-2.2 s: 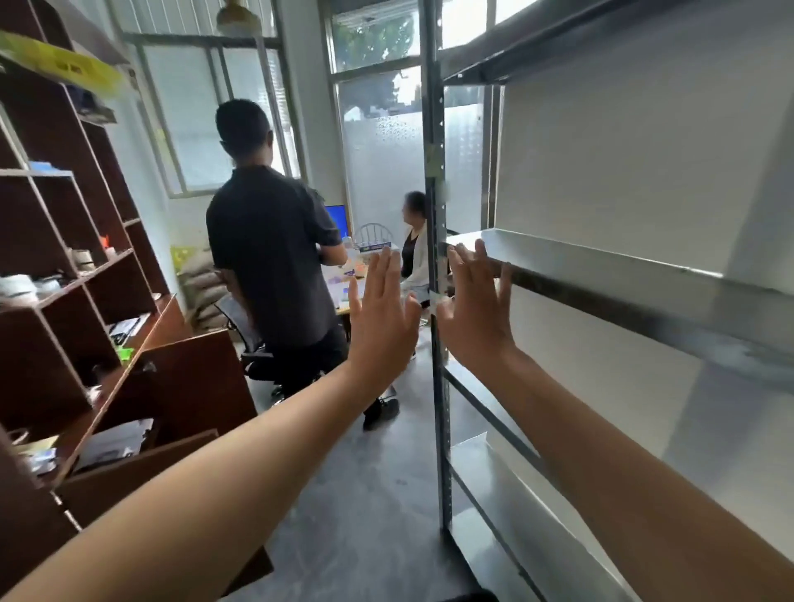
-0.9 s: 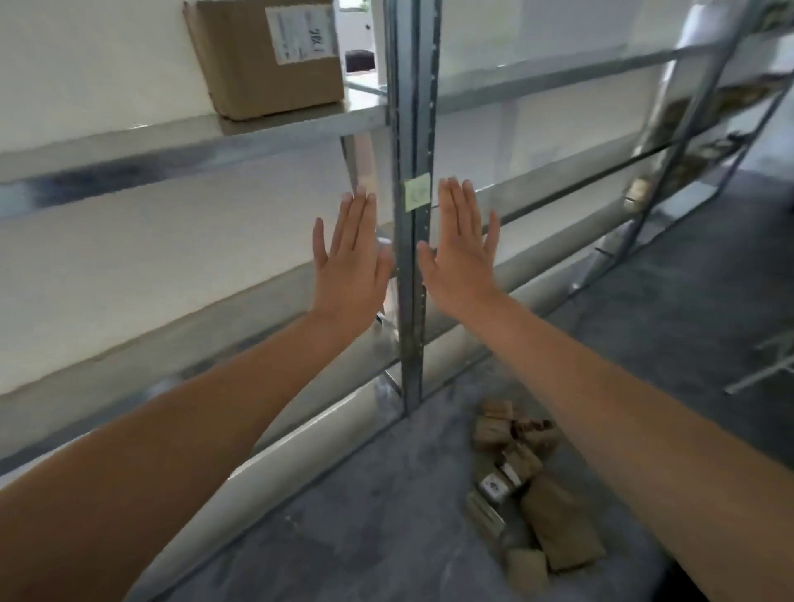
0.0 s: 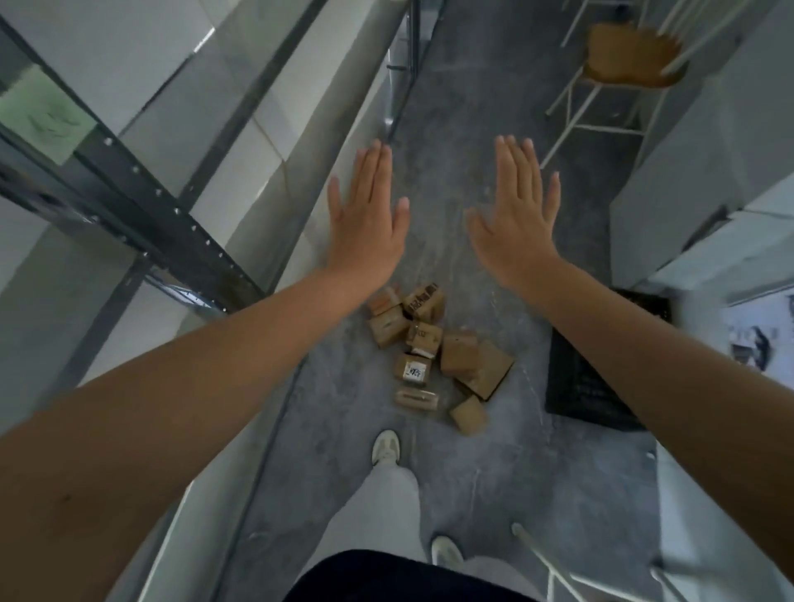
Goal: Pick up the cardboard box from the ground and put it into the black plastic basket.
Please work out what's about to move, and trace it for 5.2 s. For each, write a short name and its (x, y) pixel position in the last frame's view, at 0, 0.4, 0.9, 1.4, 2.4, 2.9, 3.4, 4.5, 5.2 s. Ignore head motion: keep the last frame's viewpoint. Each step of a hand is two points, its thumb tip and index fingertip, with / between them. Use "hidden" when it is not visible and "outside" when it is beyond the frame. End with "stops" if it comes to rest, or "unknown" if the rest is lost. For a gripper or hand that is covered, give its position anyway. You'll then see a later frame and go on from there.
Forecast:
small flat cardboard box with torn white label: (417, 398) (417, 398) (417, 398) (418, 400) (290, 119) outside hidden hidden outside
left hand: (400, 196)/(381, 147) (365, 295)/(361, 270) (384, 371)/(379, 365) (405, 404)/(402, 399) (221, 159)/(208, 122) outside unknown
right hand: (481, 209)/(507, 138) (424, 283)/(433, 246) (438, 370)/(444, 355) (431, 399)/(431, 400) (357, 104)/(344, 77) outside unknown

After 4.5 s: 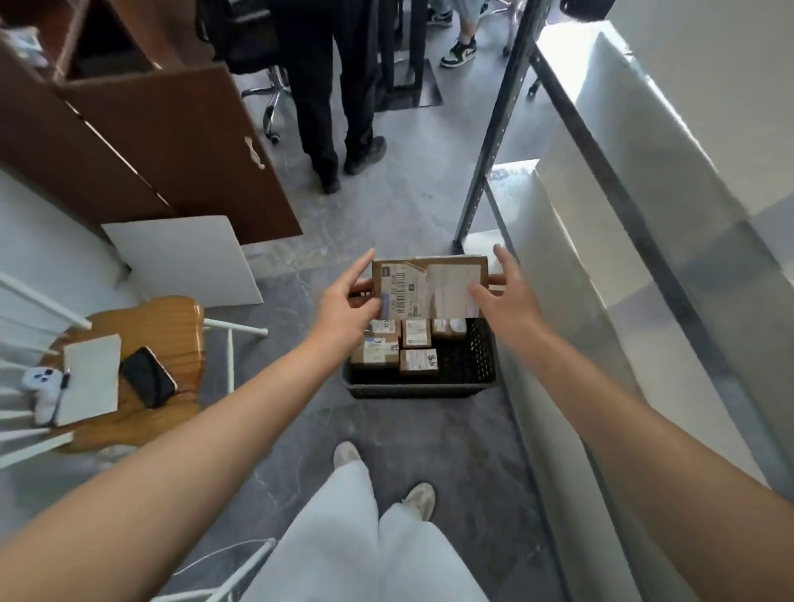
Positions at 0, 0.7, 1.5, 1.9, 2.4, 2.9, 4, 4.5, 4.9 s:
small flat cardboard box with torn white label: (429, 288) (387, 307) (386, 370) (376, 372) (375, 372) (381, 338) hidden hidden hidden
left hand: (381, 300)/(372, 251) (361, 319)/(367, 293) (372, 370)/(367, 362) (364, 382)/(358, 372) (378, 372)/(376, 379) (376, 293)/(370, 282) outside unknown
right hand: (471, 279)/(493, 241) (413, 316)/(415, 297) (393, 374)/(403, 361) (386, 376)/(397, 367) (386, 389)/(390, 390) (421, 307)/(427, 294) outside unknown

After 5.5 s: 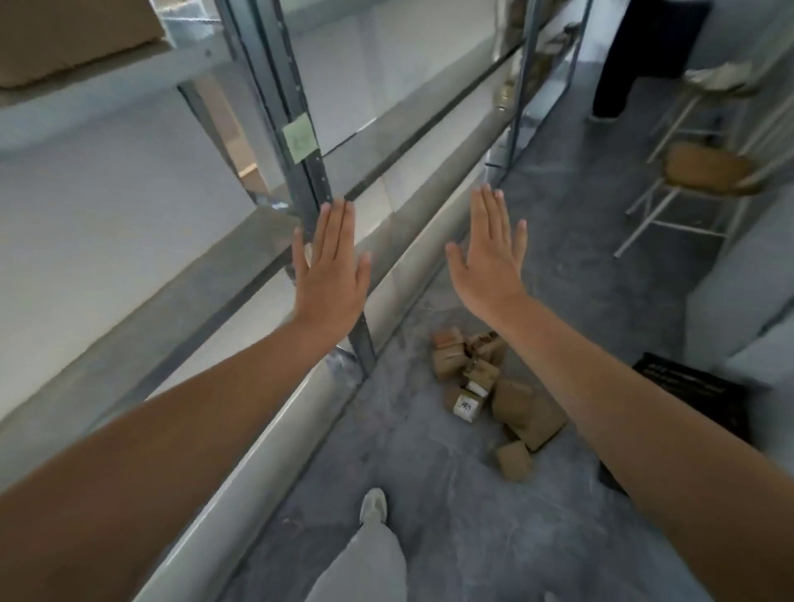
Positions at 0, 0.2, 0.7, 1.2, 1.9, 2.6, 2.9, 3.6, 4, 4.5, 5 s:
patterned cardboard box with white shipping label: (480, 376) (480, 376) (480, 376) (480, 376) (480, 376) (491, 352) (501, 279) (370, 105) (116, 109) outside outside
left hand: (362, 251)/(344, 207) (399, 218)/(390, 179) (432, 192)/(429, 163) (524, 255)/(524, 229) (480, 334)/(474, 327) (473, 351)/(478, 355) (474, 283)/(483, 280) (325, 103)/(341, 77) outside outside outside
right hand: (458, 240)/(482, 186) (473, 225)/(499, 179) (504, 226)/(535, 191) (597, 298)/(630, 279) (524, 361)/(534, 350) (504, 361)/(503, 352) (522, 282)/(514, 276) (404, 79)/(399, 57) outside outside outside

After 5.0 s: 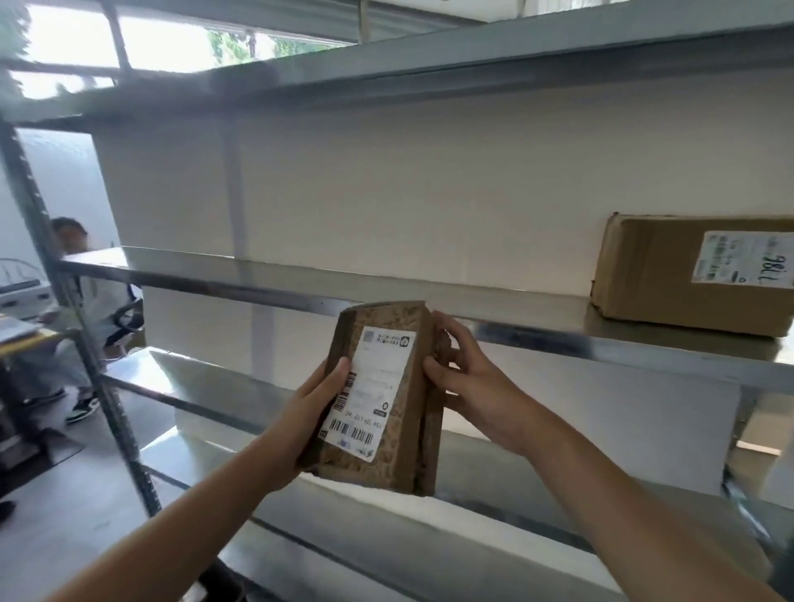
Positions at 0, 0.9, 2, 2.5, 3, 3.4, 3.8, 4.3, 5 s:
patterned cardboard box with white shipping label: (378, 396) (105, 375) (46, 466) (94, 494) (124, 497) (168, 556) outside outside (181, 598)
left hand: (352, 371)/(366, 370) (5, 422)/(54, 411) outside (43, 532)/(25, 524) (97, 529)/(83, 530) (159, 573)/(144, 591) outside outside outside/(168, 598)
right hand: (420, 365)/(427, 318) (163, 343)/(178, 341) (90, 440)/(98, 428) (126, 471)/(122, 459) (142, 485)/(159, 472) (175, 547)/(183, 526) (200, 595)/(205, 564) outside/(220, 592) outside/(187, 586)

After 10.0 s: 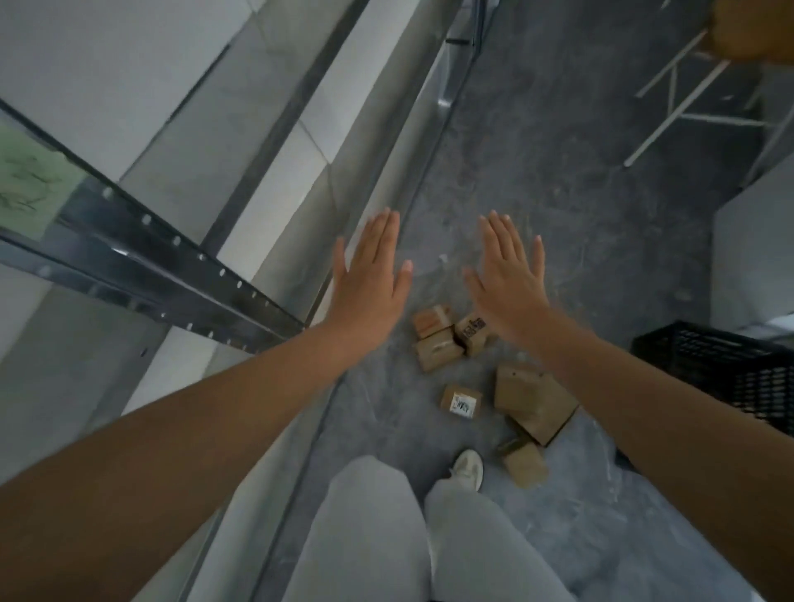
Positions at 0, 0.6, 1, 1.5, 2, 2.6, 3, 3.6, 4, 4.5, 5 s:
taped cardboard box with label marked 786: (438, 350) (438, 350) (435, 352) (421, 351) (422, 238) (367, 46) (373, 68) (64, 121) hidden hidden hidden
left hand: (404, 259)/(391, 212) (400, 362)/(395, 345) (418, 367)/(419, 366) (402, 364)/(409, 353) (374, 233)/(388, 245) (282, 30)/(286, 36) (270, 31)/(261, 28) outside unknown
right hand: (470, 262)/(486, 216) (454, 348)/(459, 333) (446, 349)/(453, 342) (433, 347)/(433, 341) (450, 216)/(451, 221) (437, 36)/(426, 59) (466, 108)/(445, 59) (172, 115)/(200, 75) unknown

